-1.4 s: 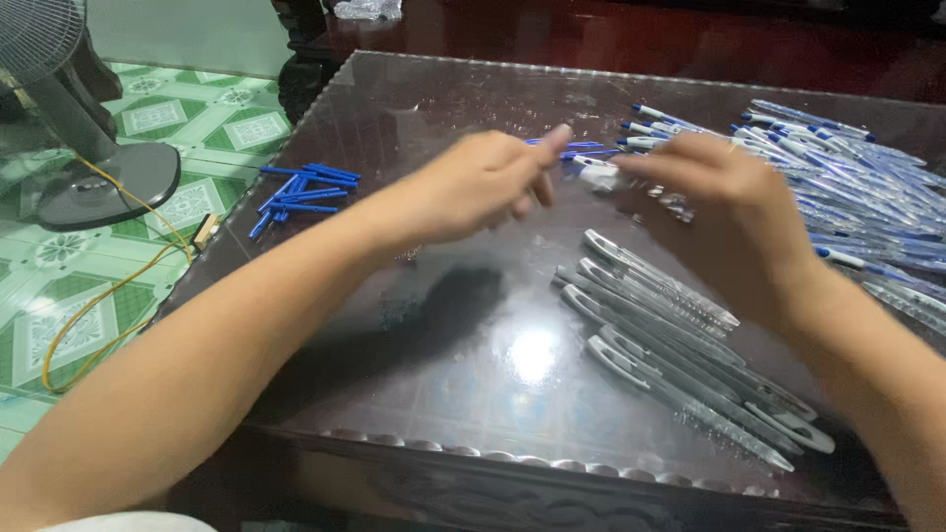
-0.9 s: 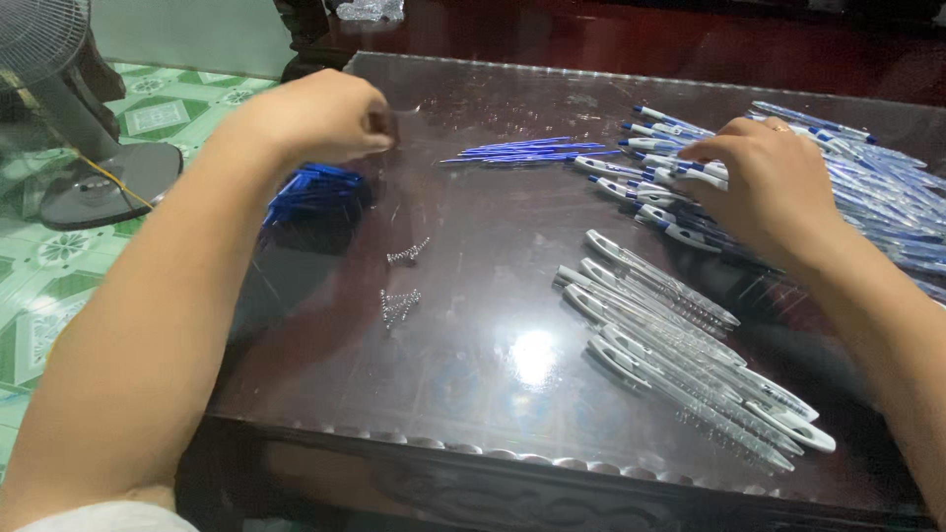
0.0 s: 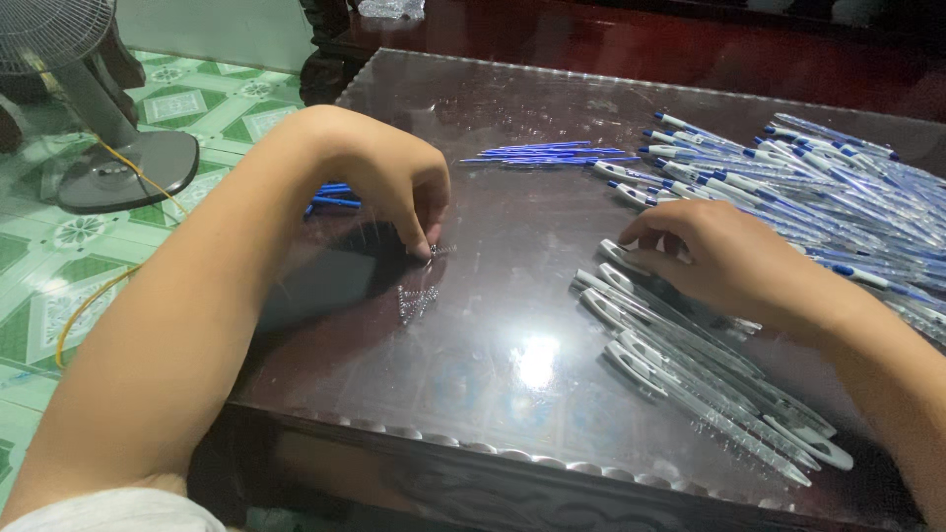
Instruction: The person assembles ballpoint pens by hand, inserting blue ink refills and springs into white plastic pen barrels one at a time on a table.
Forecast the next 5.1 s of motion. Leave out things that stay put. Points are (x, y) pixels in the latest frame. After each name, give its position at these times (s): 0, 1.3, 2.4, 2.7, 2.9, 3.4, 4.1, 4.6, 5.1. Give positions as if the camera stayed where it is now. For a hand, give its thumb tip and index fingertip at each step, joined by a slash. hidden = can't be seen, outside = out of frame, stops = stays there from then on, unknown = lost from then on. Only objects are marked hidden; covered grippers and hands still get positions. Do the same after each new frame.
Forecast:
clear pen barrel with white clip: (677, 284) (687, 219) (679, 229) (681, 221) (683, 224) (682, 202) (693, 201) (688, 205) (675, 210)
thin blue ink refill: hidden hidden hidden hidden hidden hidden (529, 157) (538, 61) (542, 118)
small metal spring: (423, 253) hidden (610, 206) (612, 199) hidden hidden hidden hidden hidden
left hand: (420, 256)/(417, 252) (681, 461)/(670, 453) (601, 204)/(596, 208) (606, 205)/(604, 211) (619, 208)/(610, 217) (543, 140)/(535, 123) (447, 150)/(460, 154) (541, 128)/(527, 89) (612, 167)/(599, 158)
right hand: (631, 260)/(626, 250) (640, 226)/(654, 217) (642, 226)/(641, 242) (651, 214)/(635, 231) (647, 219)/(634, 231) (658, 186)/(638, 197) (676, 171)/(642, 186) (657, 191)/(644, 207) (646, 198)/(629, 209)

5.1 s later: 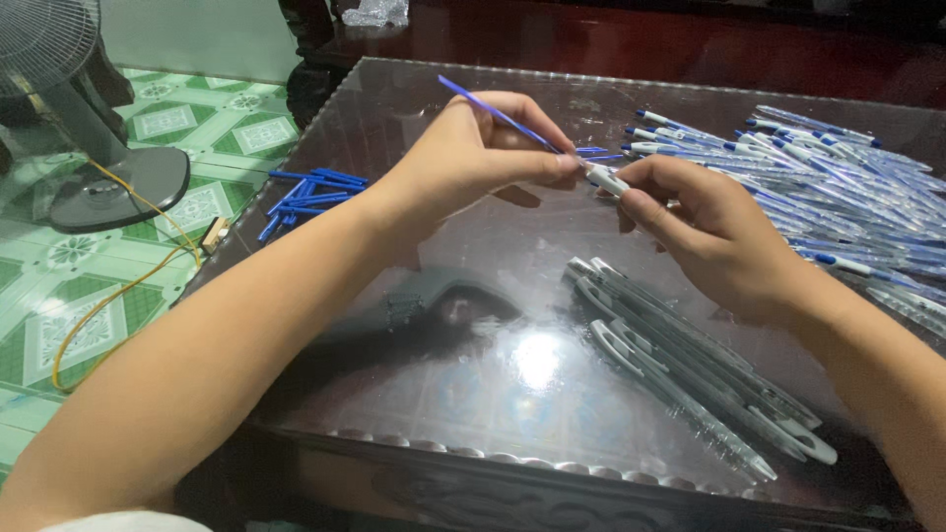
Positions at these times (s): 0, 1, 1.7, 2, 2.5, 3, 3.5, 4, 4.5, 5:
thin blue ink refill: (510, 120) (533, 147) (579, 137) (568, 148) (561, 159) (563, 171) (564, 170) (568, 167) (594, 139) hidden
blue plastic plunger tube: hidden hidden hidden (332, 176) (339, 173) (439, 135) (500, 124) (497, 96) (504, 75) (555, 181)
left hand: (582, 166)/(570, 157) (577, 135)/(607, 183) (328, 136)/(352, 150) (335, 166)/(354, 173) (346, 180)/(353, 171) (448, 143)/(461, 128) (506, 111)/(532, 84) (499, 79)/(508, 60) (501, 68)/(494, 50) (558, 198)/(559, 186)
right hand: (621, 195)/(606, 206) (611, 216)/(582, 168) (629, 197)/(607, 158) (620, 208)/(598, 169) (615, 214)/(592, 178) (617, 217)/(591, 183) (616, 218)/(588, 183) (620, 213)/(595, 179) (637, 195)/(614, 160) (611, 222)/(606, 175)

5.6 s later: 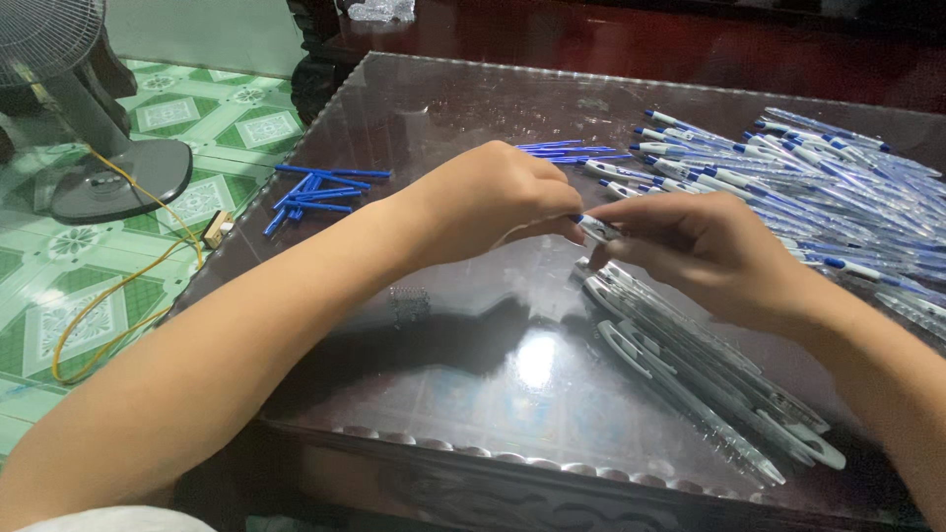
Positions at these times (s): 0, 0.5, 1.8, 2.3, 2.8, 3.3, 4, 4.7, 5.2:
clear pen barrel with white clip: (650, 247) (739, 183) hidden hidden hidden hidden hidden hidden hidden
clear pen barrel with white clip: hidden (673, 307) (665, 294) (670, 249) (667, 241) (665, 226) (664, 211) stops
thin blue ink refill: hidden hidden hidden hidden hidden hidden (544, 156) (536, 154) (558, 80)
small metal spring: hidden hidden (587, 311) (590, 264) (593, 219) (603, 199) hidden hidden hidden
left hand: (577, 237)/(567, 223) (517, 192)/(521, 110) (567, 304)/(580, 298) (586, 253)/(583, 258) (587, 212)/(588, 221) (603, 204)/(592, 203) (470, 159)/(475, 175) (438, 155)/(459, 159) (595, 155)/(587, 139)
right hand: (610, 254)/(580, 221) (694, 176)/(698, 163) (632, 269)/(610, 254) (648, 241)/(617, 238) (656, 233)/(618, 228) (641, 221)/(602, 210) (648, 201)/(616, 190) (647, 202)/(614, 193) (639, 204)/(609, 191)

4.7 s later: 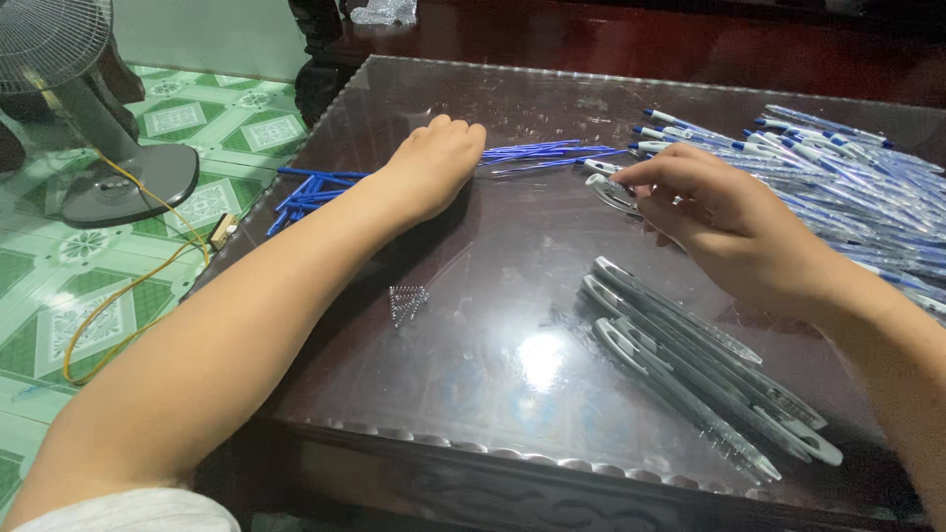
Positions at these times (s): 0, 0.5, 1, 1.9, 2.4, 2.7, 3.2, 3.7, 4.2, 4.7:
thin blue ink refill: (532, 154) (542, 81) (543, 128) (544, 113) (605, 163) hidden hidden hidden hidden hidden
blue plastic plunger tube: (358, 176) (358, 176) (358, 176) (358, 176) (358, 176) (358, 176) (382, 161) (577, 192) (578, 182) (580, 193)
left hand: (438, 157)/(459, 160) (588, 154)/(580, 138) (596, 174)/(592, 175) (545, 60)/(598, 22) (609, 152)/(605, 91) (389, 140)/(372, 133) (377, 153)/(383, 162) (563, 174)/(567, 179) (565, 175)/(567, 173) (590, 218)/(584, 195)
right hand: (642, 200)/(610, 191) (634, 202)/(606, 190) (636, 202)/(606, 186) (626, 206)/(602, 187) (635, 196)/(615, 168) (651, 194)/(609, 143) (619, 220)/(597, 193) (615, 221)/(602, 200) (622, 212)/(607, 187) (622, 215)/(610, 192)

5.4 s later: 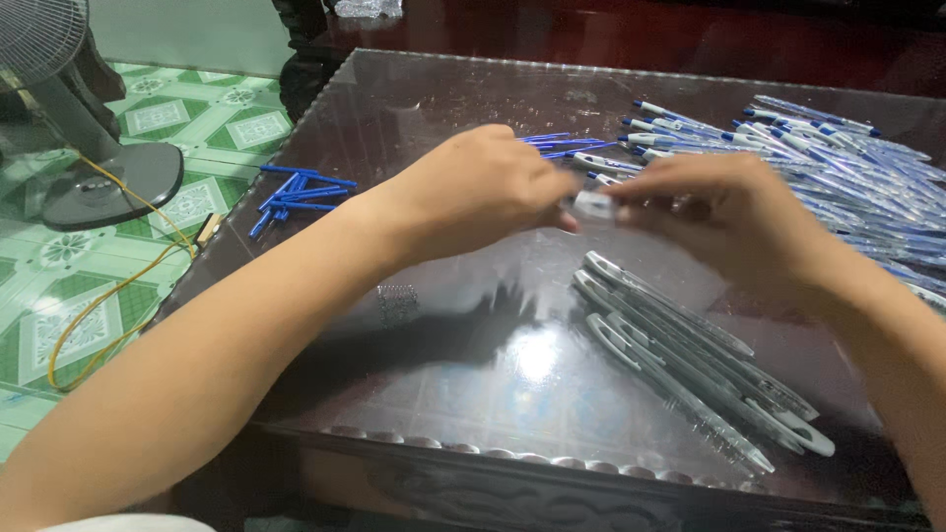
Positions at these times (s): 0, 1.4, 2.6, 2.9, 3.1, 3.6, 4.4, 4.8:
clear pen barrel with white clip: (668, 301) (659, 288) (662, 245) (656, 247) (657, 247) (646, 246) (645, 218) (645, 212)
thin blue ink refill: hidden (525, 158) (533, 188) stops
small metal spring: hidden hidden (403, 294) (407, 301) (407, 280) (556, 155) (580, 179) (584, 179)
small metal spring: hidden hidden hidden (383, 315) (318, 346) hidden hidden hidden
left hand: (570, 229)/(545, 203) (475, 160)/(471, 161) (442, 271)/(430, 252) (400, 310)/(399, 293) (395, 282)/(399, 268) (557, 158)/(558, 150) (575, 188)/(576, 175) (578, 185)/(582, 169)
right hand: (624, 225)/(598, 193) (594, 262)/(588, 249) (617, 233)/(606, 220) (611, 235)/(600, 226) (612, 234)/(598, 226) (601, 234)/(581, 222) (601, 213)/(589, 207) (607, 207)/(594, 192)

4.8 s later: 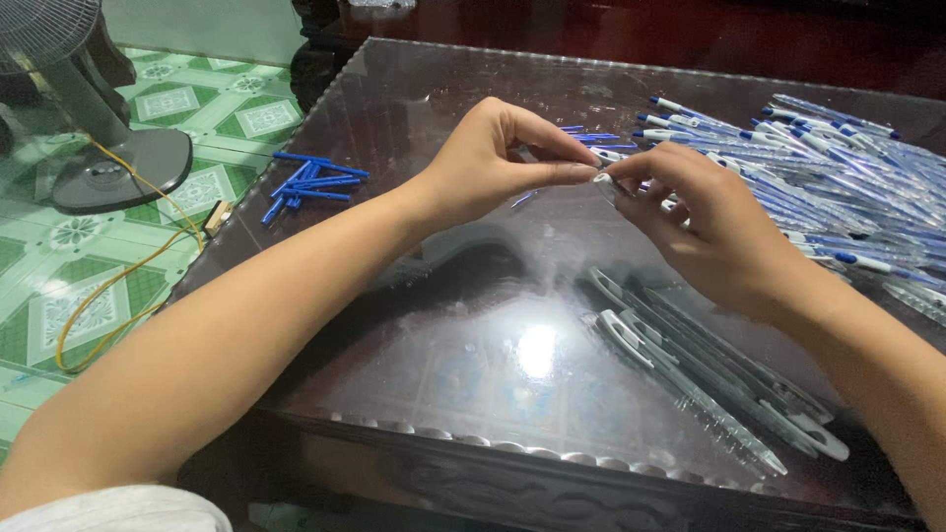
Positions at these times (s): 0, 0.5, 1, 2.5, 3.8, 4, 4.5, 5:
clear pen barrel with white clip: (661, 208) (666, 199) (667, 203) (662, 185) (664, 202) (661, 204) (658, 211) (667, 210)
thin blue ink refill: (545, 182) (545, 182) (563, 190) hidden hidden hidden hidden hidden
blue plastic plunger tube: hidden hidden hidden hidden hidden (427, 112) (515, 111) (580, 174)
blue plastic plunger tube: hidden hidden hidden hidden hidden (361, 245) (412, 270) (412, 270)
left hand: (594, 178)/(598, 163) (561, 179)/(536, 161) (498, 185)/(506, 194) (548, 39)/(591, 85) (364, 138)/(378, 143) (427, 122)/(418, 110) (520, 120)/(526, 109) (570, 180)/(579, 180)
right hand: (622, 202)/(609, 186) (630, 190)/(619, 170) (631, 200)/(618, 178) (636, 181)/(625, 162) (629, 201)/(613, 171) (624, 201)/(606, 170) (615, 207)/(603, 191) (622, 202)/(604, 178)

